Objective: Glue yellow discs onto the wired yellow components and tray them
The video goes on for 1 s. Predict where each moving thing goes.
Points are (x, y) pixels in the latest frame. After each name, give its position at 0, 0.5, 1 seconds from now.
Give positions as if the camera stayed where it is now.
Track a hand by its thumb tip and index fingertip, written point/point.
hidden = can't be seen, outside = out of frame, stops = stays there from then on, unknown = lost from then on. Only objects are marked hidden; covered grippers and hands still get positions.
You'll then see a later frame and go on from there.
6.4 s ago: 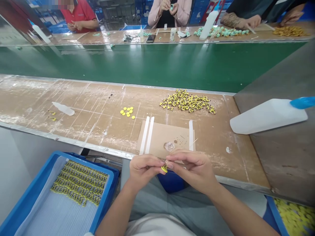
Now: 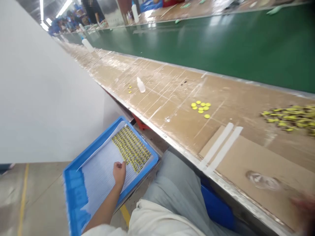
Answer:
thin glue applicator stick: hidden (304, 186) (314, 188)
left hand: (125, 159)/(123, 162) (189, 110)/(191, 103) (194, 107)/(197, 103)

